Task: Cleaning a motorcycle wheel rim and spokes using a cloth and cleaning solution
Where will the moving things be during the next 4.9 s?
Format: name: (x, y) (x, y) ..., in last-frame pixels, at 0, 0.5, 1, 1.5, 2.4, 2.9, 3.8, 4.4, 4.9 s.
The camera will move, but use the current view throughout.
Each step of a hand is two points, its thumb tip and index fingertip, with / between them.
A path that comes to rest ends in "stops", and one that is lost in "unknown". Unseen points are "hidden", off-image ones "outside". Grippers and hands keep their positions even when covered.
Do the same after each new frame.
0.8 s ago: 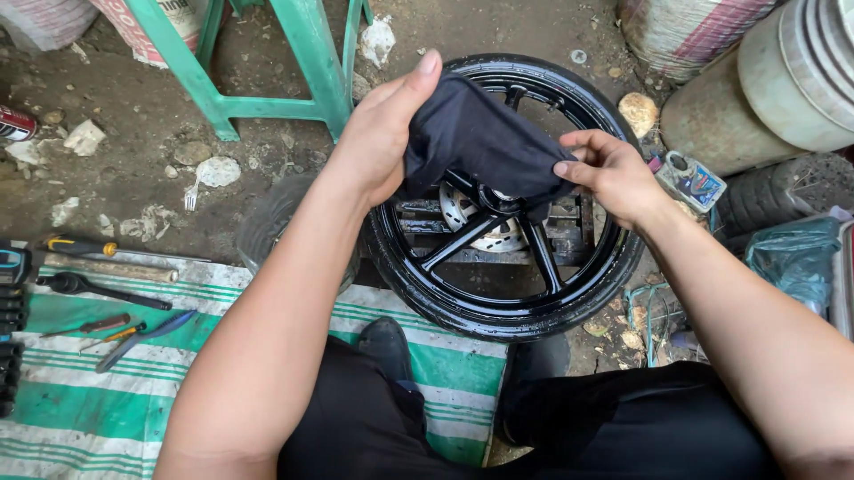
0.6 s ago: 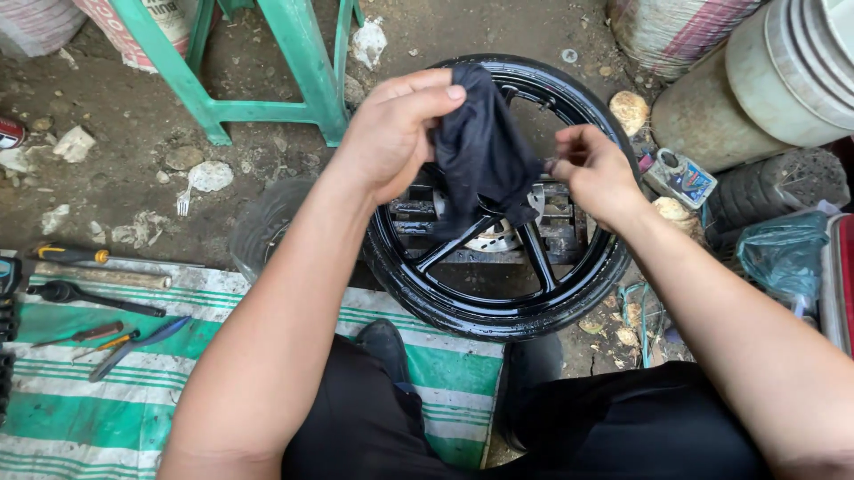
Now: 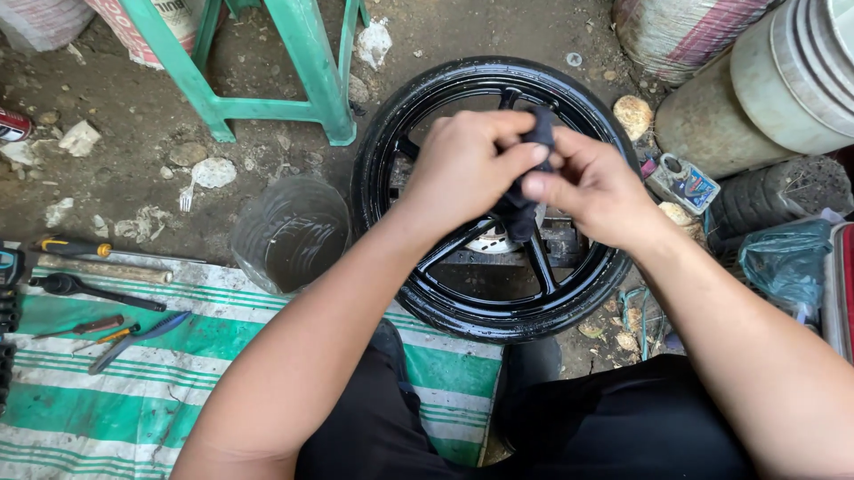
dark cleaning cloth: (528, 167) (673, 144) (591, 280) (584, 287) (594, 291) (600, 284) (621, 297) (610, 248) (615, 256)
left hand: (525, 148)/(529, 116) (591, 227)/(583, 197) (600, 278)/(600, 282) (604, 289)/(605, 285) (607, 282)/(601, 278) (609, 278)/(601, 267) (621, 279)/(615, 269) (592, 247)/(585, 229) (475, 247)/(453, 205)
right hand: (540, 186)/(523, 147) (734, 101)/(751, 97) (534, 218)/(528, 208) (522, 222)/(513, 216) (535, 222)/(525, 216) (538, 229)/(517, 216) (578, 227)/(578, 217) (610, 222)/(598, 208) (606, 236)/(599, 206)

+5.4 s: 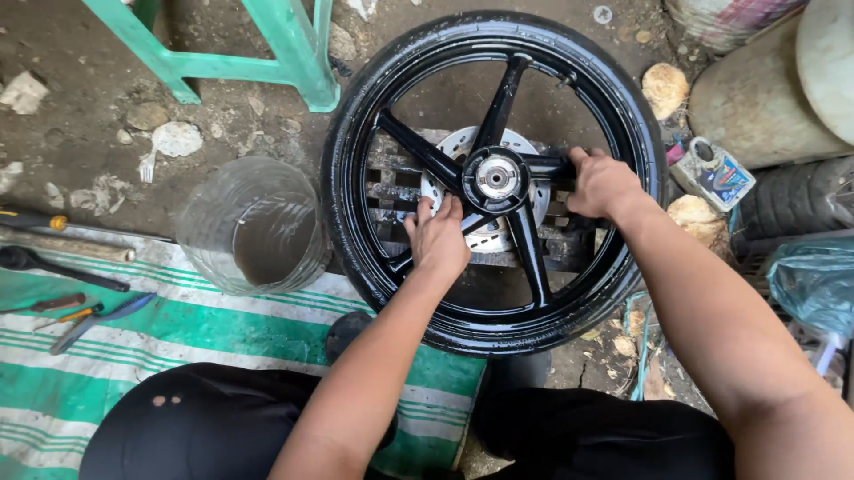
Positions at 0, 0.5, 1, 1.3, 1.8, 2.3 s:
dark cleaning cloth: (566, 176) (562, 280) (601, 259) (585, 260) (467, 202) (325, 145)
left hand: (456, 243)/(454, 203) (440, 168)/(455, 164) (511, 208)/(505, 192) (507, 187)/(501, 177) (305, 111)/(307, 116) (221, 42)/(227, 47)
right hand: (568, 201)/(573, 156) (554, 256)/(567, 251) (617, 271)/(562, 201) (622, 296)/(564, 213) (601, 275)/(577, 256) (582, 266)/(559, 253)

